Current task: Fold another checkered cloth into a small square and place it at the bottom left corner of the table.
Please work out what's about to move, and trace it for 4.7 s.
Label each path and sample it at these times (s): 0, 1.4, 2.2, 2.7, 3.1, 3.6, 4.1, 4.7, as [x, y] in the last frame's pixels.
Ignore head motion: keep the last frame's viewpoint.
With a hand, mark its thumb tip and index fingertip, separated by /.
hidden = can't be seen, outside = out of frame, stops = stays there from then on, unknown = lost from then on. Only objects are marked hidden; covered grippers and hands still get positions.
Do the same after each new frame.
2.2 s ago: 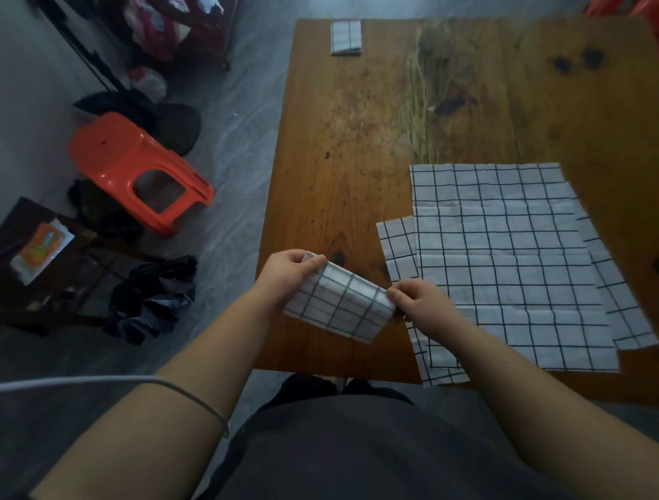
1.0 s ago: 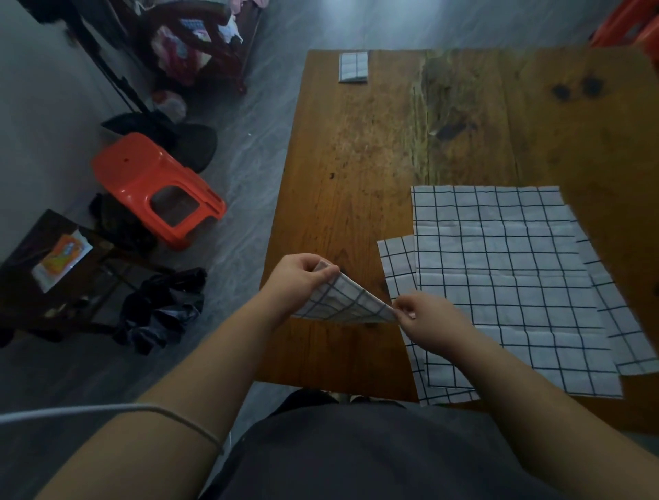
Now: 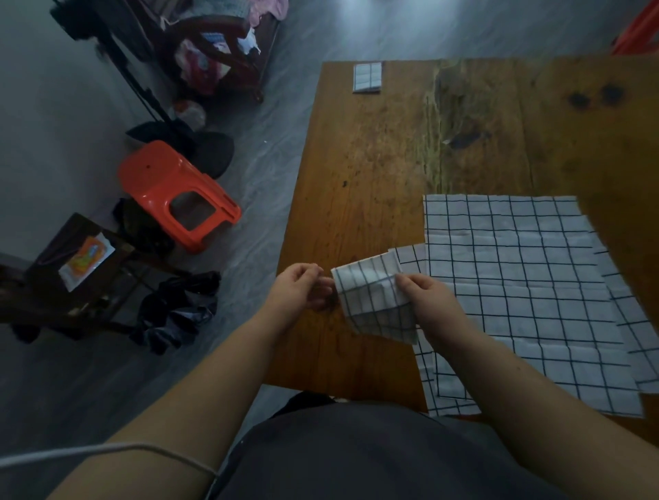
white checkered cloth: [374, 298] [363, 307] [349, 332] [326, 323] [288, 327] [124, 309] outside [90, 101]
left hand: [318, 266]/[326, 274] [342, 286]/[345, 284] [350, 285]/[349, 289] [322, 283]/[322, 286] [295, 289]/[298, 296] [119, 294]/[116, 302] outside [85, 101]/[94, 106]
right hand: [398, 276]/[390, 283] [390, 295]/[387, 296] [356, 298]/[353, 302] [357, 299]/[353, 305] [307, 289]/[304, 294] [150, 271]/[151, 279] [4, 231]/[16, 244] [112, 96]/[116, 111]

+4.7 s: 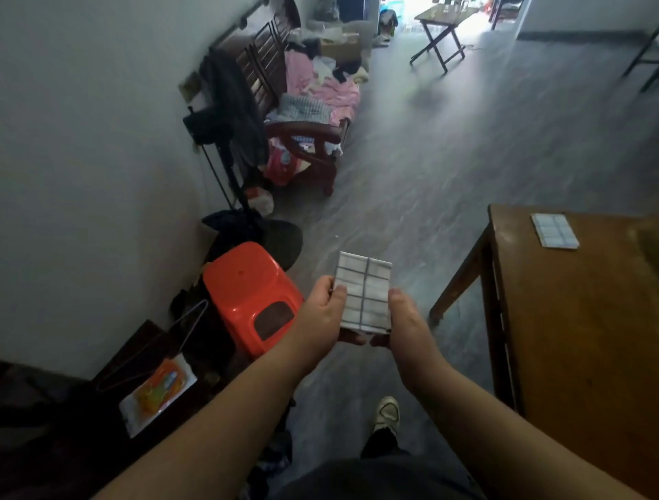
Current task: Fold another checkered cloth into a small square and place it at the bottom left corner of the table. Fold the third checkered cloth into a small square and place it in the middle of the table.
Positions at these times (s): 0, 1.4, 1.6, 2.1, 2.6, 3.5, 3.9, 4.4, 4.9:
white checkered cloth: [362, 293] [461, 71] [507, 64] [641, 85] outside [633, 234] [639, 236] stops
left hand: [343, 285]/[351, 290] [448, 62]/[455, 64] [494, 56]/[496, 60] [633, 64]/[635, 67] outside [653, 221]/[657, 224] outside [530, 163]/[527, 180] [385, 184]/[377, 205]
right hand: [389, 287]/[370, 295] [469, 70]/[462, 69] [518, 62]/[511, 60] [642, 80]/[641, 80] outside [628, 224]/[629, 223] [603, 180]/[597, 195] [491, 148]/[470, 167] [354, 171]/[330, 181]

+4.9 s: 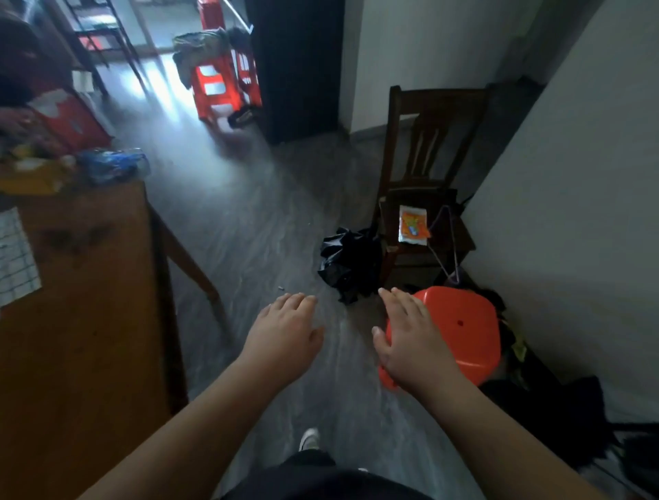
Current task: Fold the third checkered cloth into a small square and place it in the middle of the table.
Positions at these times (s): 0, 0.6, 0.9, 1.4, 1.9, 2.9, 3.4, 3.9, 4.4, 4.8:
left hand: [321, 321]/[314, 290] [212, 156]/[205, 142] [163, 111]/[152, 103] [115, 58]/[100, 56] [10, 58]/outside outside outside outside outside outside
right hand: [376, 326]/[385, 288] [249, 148]/[252, 128] [208, 97]/[209, 82] [146, 46]/[141, 36] [34, 42]/[13, 34] outside outside outside outside outside

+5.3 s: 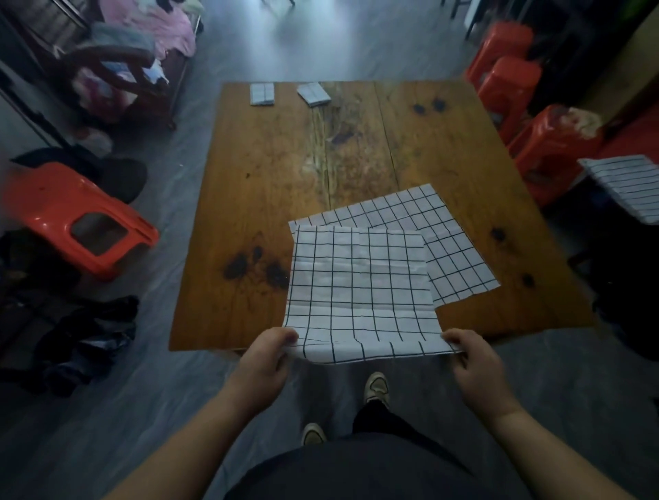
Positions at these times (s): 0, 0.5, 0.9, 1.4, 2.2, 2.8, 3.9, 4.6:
white checkered cloth: [361, 292] [361, 274] [361, 272] [361, 264] [365, 265] stops
left hand: [284, 358]/[297, 337] [300, 251]/[299, 242] [310, 247]/[299, 227] [330, 303]/[336, 273] [300, 327]/[302, 300] [363, 331]/[360, 298] [355, 328]/[358, 296] [311, 323]/[310, 304]
right hand: [453, 357]/[440, 336] [431, 257]/[425, 251] [416, 240]/[413, 227] [396, 297]/[391, 273] [416, 326]/[422, 302] [368, 325]/[369, 300] [368, 323]/[366, 298] [427, 307]/[427, 302]

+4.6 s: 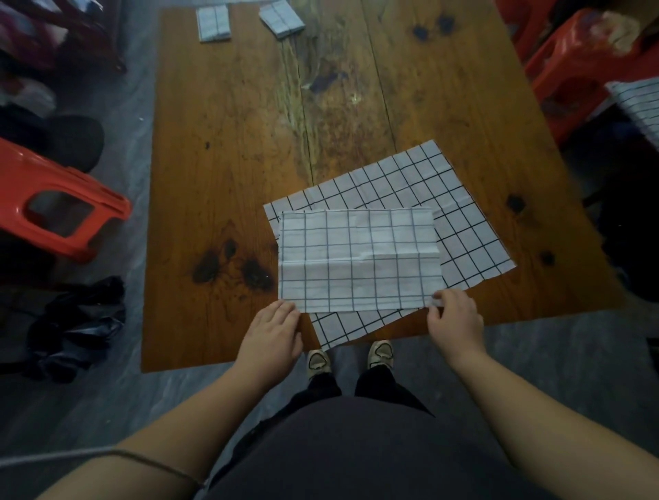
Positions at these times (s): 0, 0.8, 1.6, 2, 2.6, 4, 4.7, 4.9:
white checkered cloth: [359, 259] [350, 257] [329, 253] [310, 272] [328, 258] [337, 270] [301, 289] [300, 283]
left hand: [298, 333]/[296, 308] [345, 307]/[355, 265] [293, 245]/[305, 240] [264, 253]/[275, 247] [271, 251]/[270, 228] [271, 251]/[274, 248] [302, 247]/[307, 245] [297, 226]/[299, 229]
right hand: [431, 304]/[431, 296] [405, 293]/[407, 289] [384, 237]/[373, 225] [363, 268]/[350, 255] [390, 256]/[380, 251] [406, 269]/[404, 266] [309, 255]/[305, 259] [322, 249]/[314, 259]

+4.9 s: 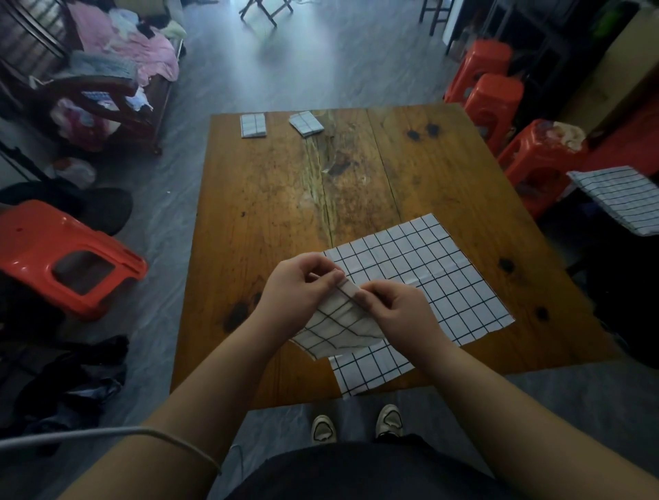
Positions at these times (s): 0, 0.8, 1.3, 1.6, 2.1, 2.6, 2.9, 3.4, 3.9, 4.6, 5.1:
white checkered cloth: [336, 324] [311, 278] [322, 318] [312, 307] [331, 294] [397, 295] [448, 293] [462, 257] [450, 254] [445, 282] [449, 285]
left hand: [340, 272]/[342, 274] [309, 251]/[313, 252] [325, 266]/[329, 267] [285, 244]/[289, 246] [315, 248]/[319, 249] [409, 256]/[416, 255] [429, 254]/[431, 257] [398, 244]/[402, 250] [426, 268]/[419, 249] [412, 259]/[415, 254] [411, 272]/[413, 266]
right hand: [358, 292]/[351, 301] [399, 285]/[390, 278] [342, 288]/[338, 297] [378, 313]/[370, 320] [416, 306]/[410, 313] [412, 265]/[400, 266] [461, 248]/[455, 257] [507, 222]/[492, 230] [502, 226]/[477, 229] [480, 267]/[475, 264] [484, 269]/[478, 265]

